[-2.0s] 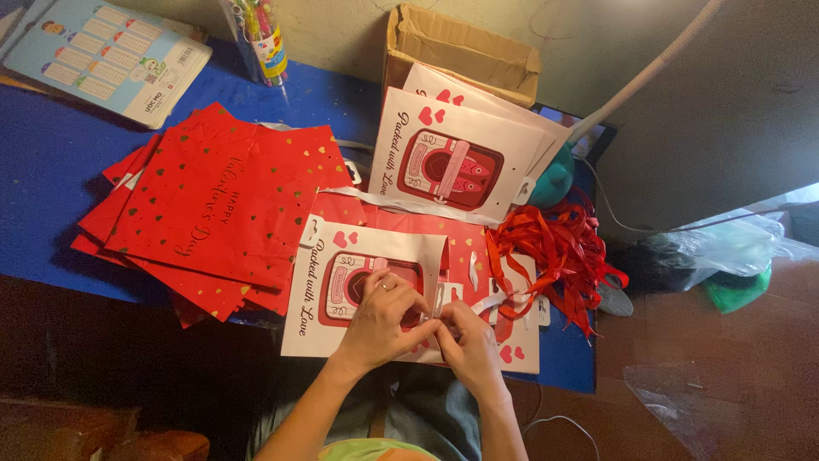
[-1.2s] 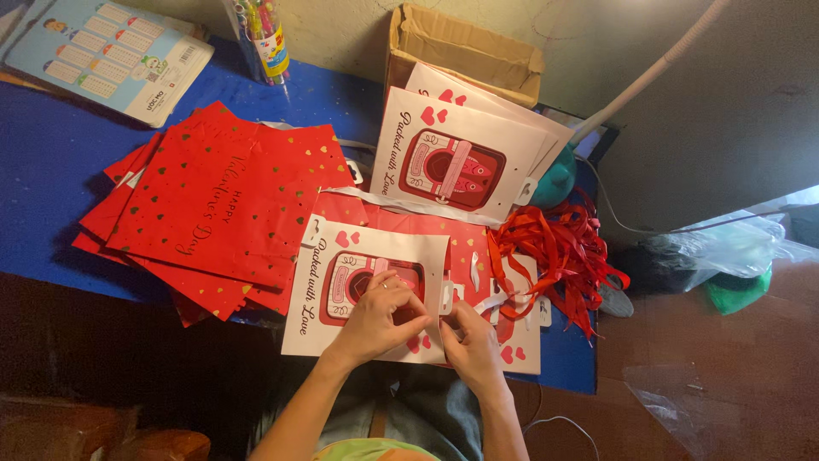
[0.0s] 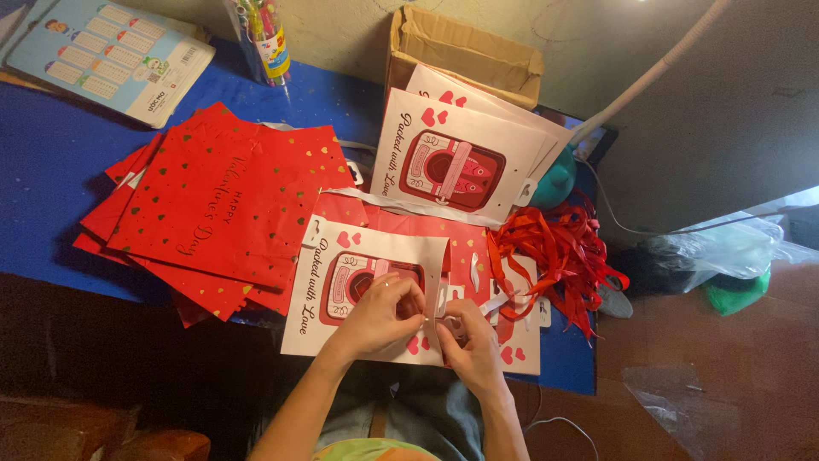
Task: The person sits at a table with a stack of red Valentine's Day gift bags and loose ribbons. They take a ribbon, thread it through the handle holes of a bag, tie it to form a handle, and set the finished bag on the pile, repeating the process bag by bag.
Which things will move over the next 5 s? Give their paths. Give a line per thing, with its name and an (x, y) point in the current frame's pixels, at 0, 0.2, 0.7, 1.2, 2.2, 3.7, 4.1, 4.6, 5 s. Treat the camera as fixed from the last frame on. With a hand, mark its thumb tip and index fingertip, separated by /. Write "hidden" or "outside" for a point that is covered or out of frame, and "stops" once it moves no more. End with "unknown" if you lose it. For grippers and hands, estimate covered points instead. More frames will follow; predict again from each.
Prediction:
white 'Packed with Love' gift bag: (367, 291) (367, 291) (369, 291) (376, 289) (380, 314) (251, 203) stops
red Valentine's gift bag with gold hearts: (411, 228) (411, 228) (411, 228) (411, 228) (411, 228) (411, 278) (399, 303) (392, 308) (391, 307)
white ribbon handle: (489, 305) (488, 305) (490, 303) (459, 301) hidden hidden hidden hidden hidden
white ribbon handle: (475, 269) (475, 269) (475, 269) (475, 269) (475, 269) (475, 269) (475, 269) (435, 304) (428, 307)
left hand: (424, 320)/(416, 312) (425, 321)/(415, 311) (438, 324)/(425, 306) (433, 302)/(438, 288) (416, 264)/(407, 256) (448, 300)/(447, 285) (434, 309)/(432, 295) (432, 287)/(431, 287) (429, 291)/(429, 292)
right hand: (440, 327)/(439, 313) (435, 329)/(437, 316) (446, 325)/(446, 323) (459, 313)/(456, 304) (458, 292)/(464, 266) (460, 292)/(478, 263) (472, 293)/(471, 268) (445, 303)/(443, 295) (455, 300)/(449, 306)

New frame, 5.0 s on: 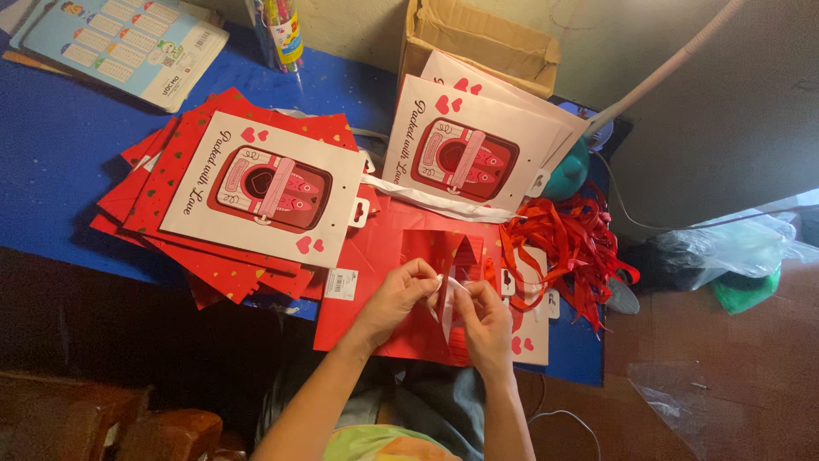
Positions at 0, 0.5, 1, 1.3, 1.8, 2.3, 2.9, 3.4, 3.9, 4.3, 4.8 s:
red Valentine's gift bag with gold hearts: (401, 293) (385, 294) (384, 294) (385, 294) (385, 294) (386, 293) (386, 292) (386, 293) (385, 293) (386, 295) (401, 285)
white ribbon handle: (436, 295) (429, 296) (431, 284) (429, 283) (429, 285) (425, 269) (406, 270) (402, 282) (397, 282) (374, 270) (384, 248)
left hand: (436, 281)/(436, 282) (443, 285)/(441, 280) (445, 282)/(438, 267) (437, 274)/(434, 274) (448, 287)/(441, 273) (447, 281)/(440, 273) (444, 281)/(438, 268) (438, 278)/(439, 275) (433, 271)/(436, 274) (420, 253)/(419, 249) (450, 311)/(449, 290)
right hand: (462, 290)/(456, 296) (465, 288)/(458, 288) (460, 288)/(456, 287) (459, 291)/(455, 286) (461, 290)/(455, 288) (460, 290)/(454, 287) (459, 288)/(453, 284) (458, 290)/(452, 288) (456, 288)/(450, 283) (465, 285)/(456, 295) (479, 264)/(472, 258)

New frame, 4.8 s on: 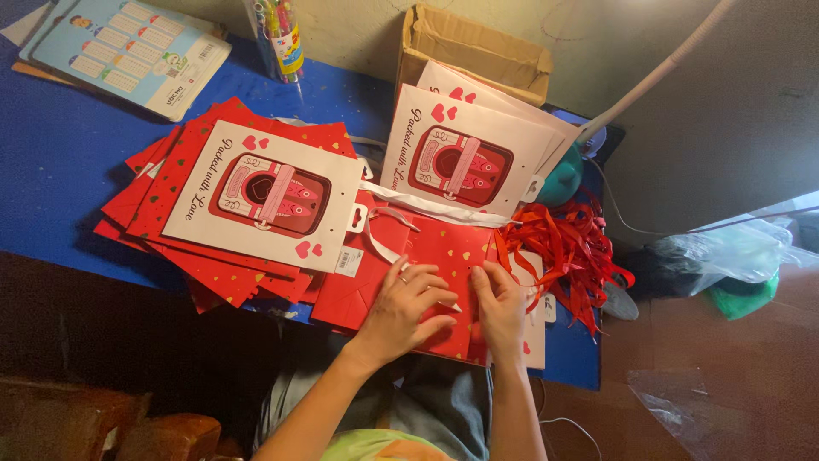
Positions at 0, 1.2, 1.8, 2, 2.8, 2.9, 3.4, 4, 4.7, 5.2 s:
white ribbon handle: (383, 252) (378, 269) (382, 275) (423, 296) (493, 303) (494, 304) (512, 301) (531, 291) (518, 283) (518, 283)
right hand: (478, 269)/(471, 263) (456, 309)/(455, 300) (455, 314)/(457, 304) (471, 302)/(474, 295) (456, 311)/(458, 298) (455, 309)/(456, 300) (461, 304)/(461, 297) (476, 295)/(477, 284) (456, 307)/(458, 299) (463, 308)/(464, 299)

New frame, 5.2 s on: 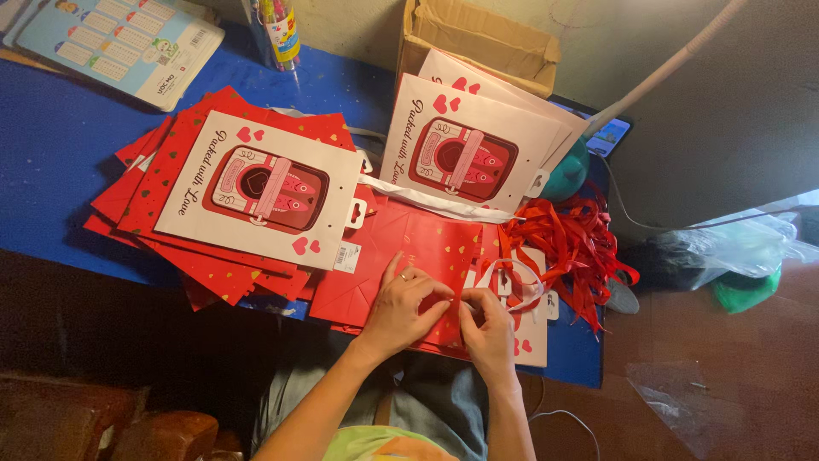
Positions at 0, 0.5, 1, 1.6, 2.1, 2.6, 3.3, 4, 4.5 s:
red Valentine's gift bag with gold hearts: (397, 282) (398, 282) (397, 283) (398, 281) (414, 280) (414, 280) (412, 275) (429, 283) (420, 267)
white ribbon handle: (518, 280) (519, 282) (519, 282) (516, 276) (513, 267) (452, 234) (448, 208) hidden hidden
left hand: (447, 305)/(445, 297) (447, 305)/(447, 301) (448, 300)/(438, 294) (460, 304)/(439, 291) (459, 293)/(454, 260) (379, 214)/(384, 207) (407, 229)/(415, 202) (441, 332)/(447, 316) (454, 303)/(466, 294)
right hand: (462, 305)/(463, 296) (464, 305)/(464, 296) (462, 304)/(459, 293) (473, 300)/(468, 282) (472, 282)/(471, 265) (514, 251)/(513, 232) (495, 266)/(491, 246) (510, 293)/(497, 277) (488, 275)/(500, 251)

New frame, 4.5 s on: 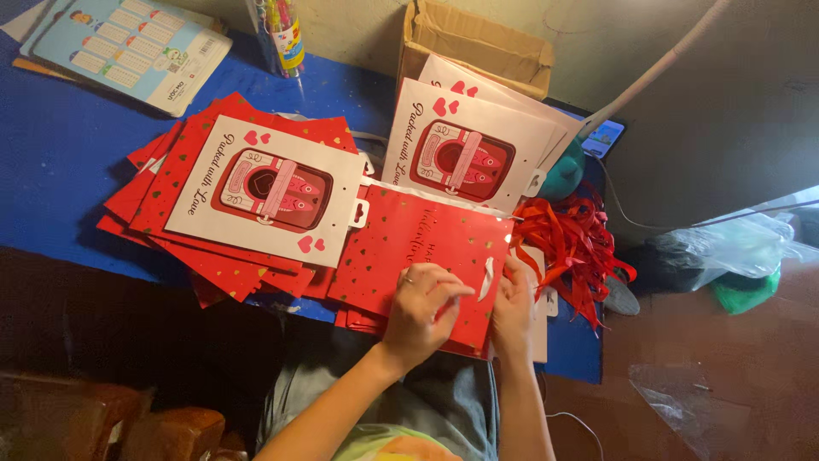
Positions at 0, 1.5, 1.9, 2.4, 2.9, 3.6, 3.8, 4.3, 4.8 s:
red Valentine's gift bag with gold hearts: (421, 266) (400, 265) (395, 272) stops
white ribbon handle: (486, 278) (438, 285) (437, 290) (429, 276) (425, 275) (421, 270) (428, 274) (435, 260) (418, 260)
left hand: (455, 302)/(467, 292) (437, 275)/(429, 281) (445, 279)/(437, 275) (440, 273)/(439, 259) (428, 262)/(431, 261) (432, 255)/(431, 256) (448, 270)/(444, 262) (450, 264)/(443, 250) (428, 247)/(428, 244)
right hand: (489, 275)/(500, 251) (460, 280)/(459, 285) (465, 282)/(459, 283) (458, 282)/(452, 269) (465, 279)/(459, 280) (461, 279)/(452, 280) (460, 279)/(451, 280) (460, 277)/(452, 277) (460, 276)/(452, 271)

